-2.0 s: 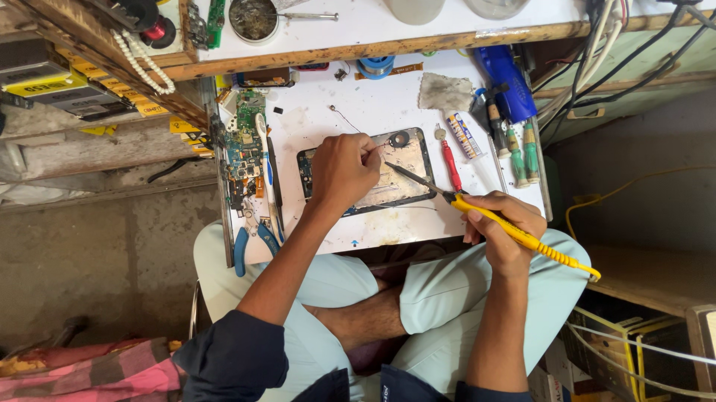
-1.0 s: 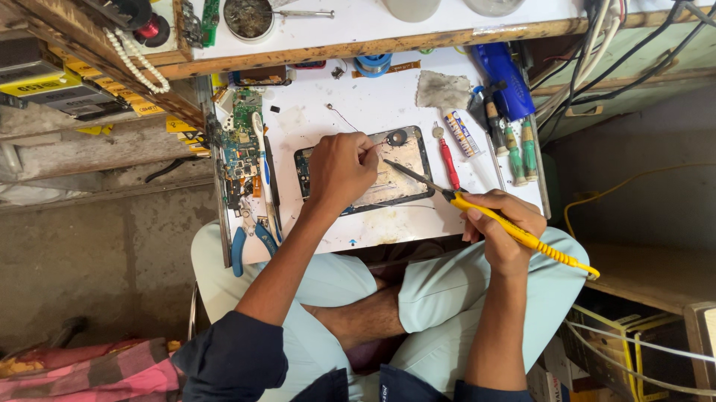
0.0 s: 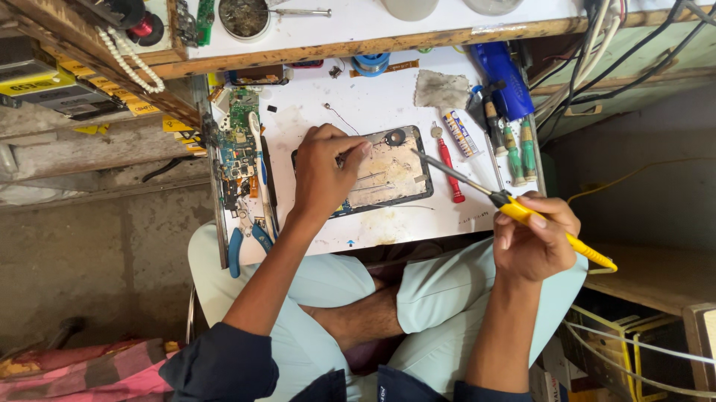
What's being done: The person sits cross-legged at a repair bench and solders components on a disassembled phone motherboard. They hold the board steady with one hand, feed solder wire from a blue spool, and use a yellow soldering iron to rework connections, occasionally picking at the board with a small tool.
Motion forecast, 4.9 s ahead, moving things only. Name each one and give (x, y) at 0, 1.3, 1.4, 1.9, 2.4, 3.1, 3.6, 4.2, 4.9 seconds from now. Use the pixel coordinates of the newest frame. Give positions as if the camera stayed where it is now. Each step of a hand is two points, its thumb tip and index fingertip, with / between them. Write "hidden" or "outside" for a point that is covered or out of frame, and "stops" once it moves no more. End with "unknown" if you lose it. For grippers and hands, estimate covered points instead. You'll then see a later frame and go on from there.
left hand: (367, 146)/(365, 139) (353, 194)/(352, 173) (353, 194)/(351, 173) (352, 199)/(352, 186) (354, 198)/(353, 182) (355, 200)/(357, 187) (355, 196)/(358, 188) (345, 196)/(340, 202) (353, 188)/(361, 178)

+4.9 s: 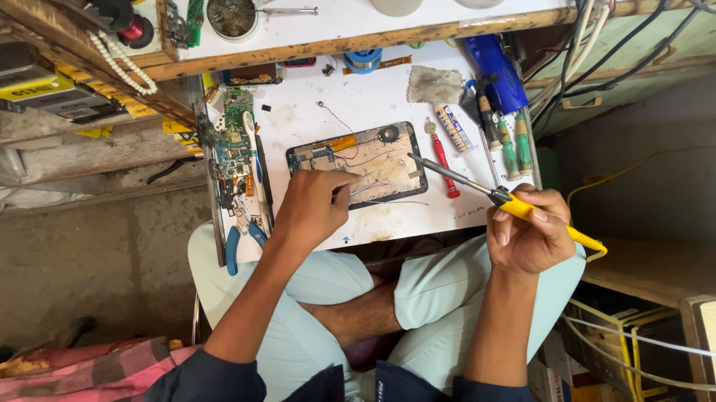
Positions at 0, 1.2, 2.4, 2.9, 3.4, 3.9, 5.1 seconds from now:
yellow soldering iron: (517, 207) (515, 202) (504, 204) (501, 203) (500, 203) (506, 202) (516, 201)
metal tweezers: (341, 191) (347, 190) (347, 193) (347, 194) (339, 198) (337, 197) (313, 184)
left hand: (349, 186)/(357, 175) (354, 195)/(352, 173) (358, 199)/(358, 187) (359, 199)/(358, 189) (352, 204)/(348, 189) (349, 203)/(346, 185) (325, 182)/(321, 172)
right hand: (543, 217)/(522, 200) (536, 213)/(519, 195) (477, 198)/(484, 189) (474, 199)/(481, 190) (474, 199)/(482, 189) (485, 197)/(491, 186) (513, 198)/(514, 190)

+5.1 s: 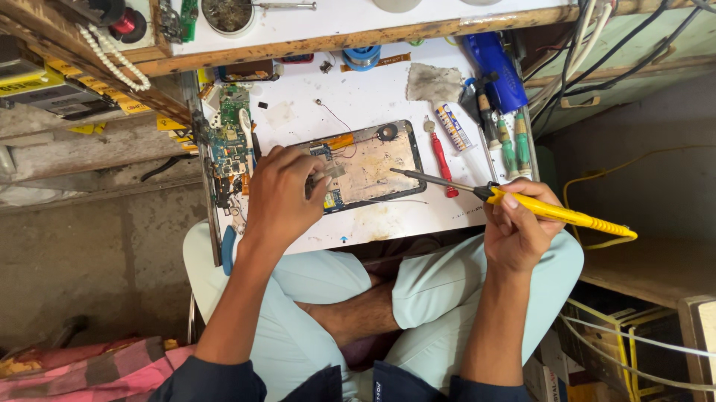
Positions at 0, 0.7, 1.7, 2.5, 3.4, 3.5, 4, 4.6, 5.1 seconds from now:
metal tweezers: (311, 182) (312, 162) (326, 115) (323, 112) (323, 110) (322, 110) (318, 115) (310, 180) (322, 191)
left hand: (323, 181)/(320, 170) (334, 152)/(339, 129) (353, 124)/(354, 112) (350, 125)/(343, 119) (352, 123)/(351, 113) (352, 123)/(350, 114) (343, 129)/(349, 123) (329, 182)/(329, 180) (339, 190)/(336, 189)
right hand: (512, 197)/(513, 190) (526, 201)/(522, 190) (531, 206)/(526, 195) (530, 207)/(524, 196) (528, 207)/(523, 197) (528, 207)/(523, 197) (528, 209)/(523, 198) (523, 205)/(519, 195) (506, 202)/(503, 191)

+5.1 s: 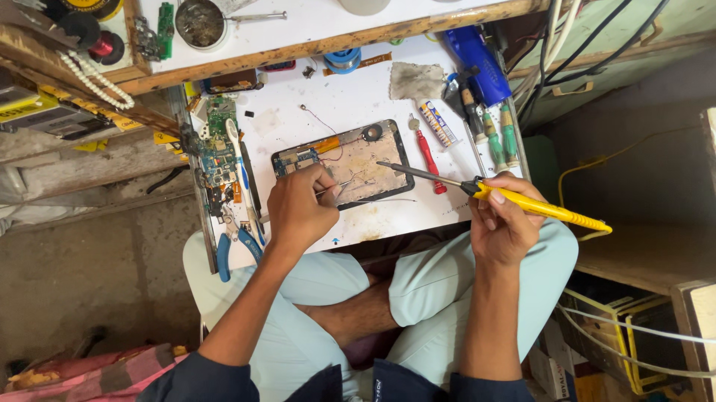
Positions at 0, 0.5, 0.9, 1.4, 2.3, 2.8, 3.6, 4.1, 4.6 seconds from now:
yellow soldering iron: (497, 195) (492, 205) stops
right hand: (498, 196)/(494, 184) (479, 203)/(478, 192) (469, 204)/(468, 192) stops

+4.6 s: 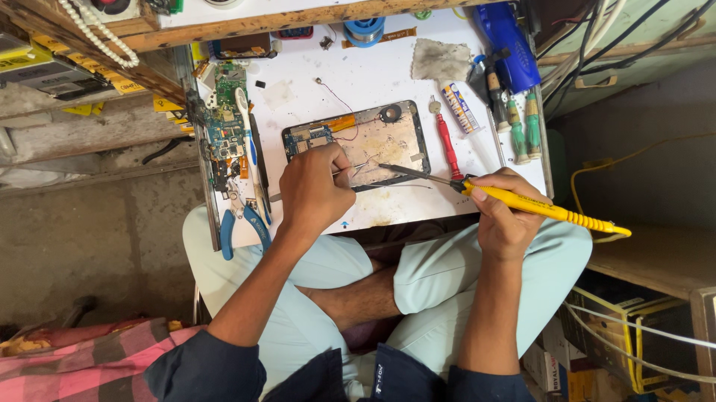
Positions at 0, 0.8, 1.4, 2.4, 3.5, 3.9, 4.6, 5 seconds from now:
yellow soldering iron: (500, 195) (503, 195) (505, 195) (519, 194) stops
left hand: (339, 180)/(341, 174) (345, 177)/(343, 174) (348, 176)/(346, 174) (373, 183)/(363, 164) (362, 167)/(353, 159) (370, 178)/(357, 159) (367, 176)/(361, 165) (370, 177)/(364, 159)
right hand: (479, 193)/(480, 180) (480, 193)/(481, 181) (484, 193)/(487, 181) (511, 191)/(511, 179) stops

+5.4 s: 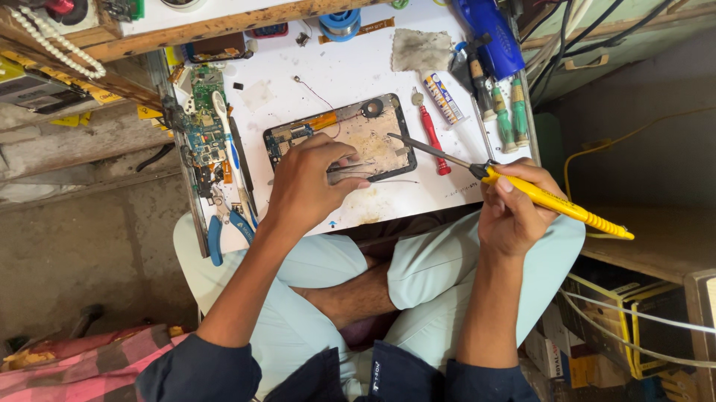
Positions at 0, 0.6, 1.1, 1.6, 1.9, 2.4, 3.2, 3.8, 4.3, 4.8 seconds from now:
metal tweezers: (332, 173) (328, 178) (328, 177) (330, 184) (328, 193) (324, 190) stops
left hand: (367, 186)/(353, 155) (319, 194)/(322, 146) (311, 195)/(305, 141) (323, 195)/(324, 178) (333, 202)/(352, 180) (328, 204)/(351, 165) (338, 194)/(348, 177) (345, 191)/(351, 180) (343, 190)/(347, 182) (341, 191)/(345, 184)

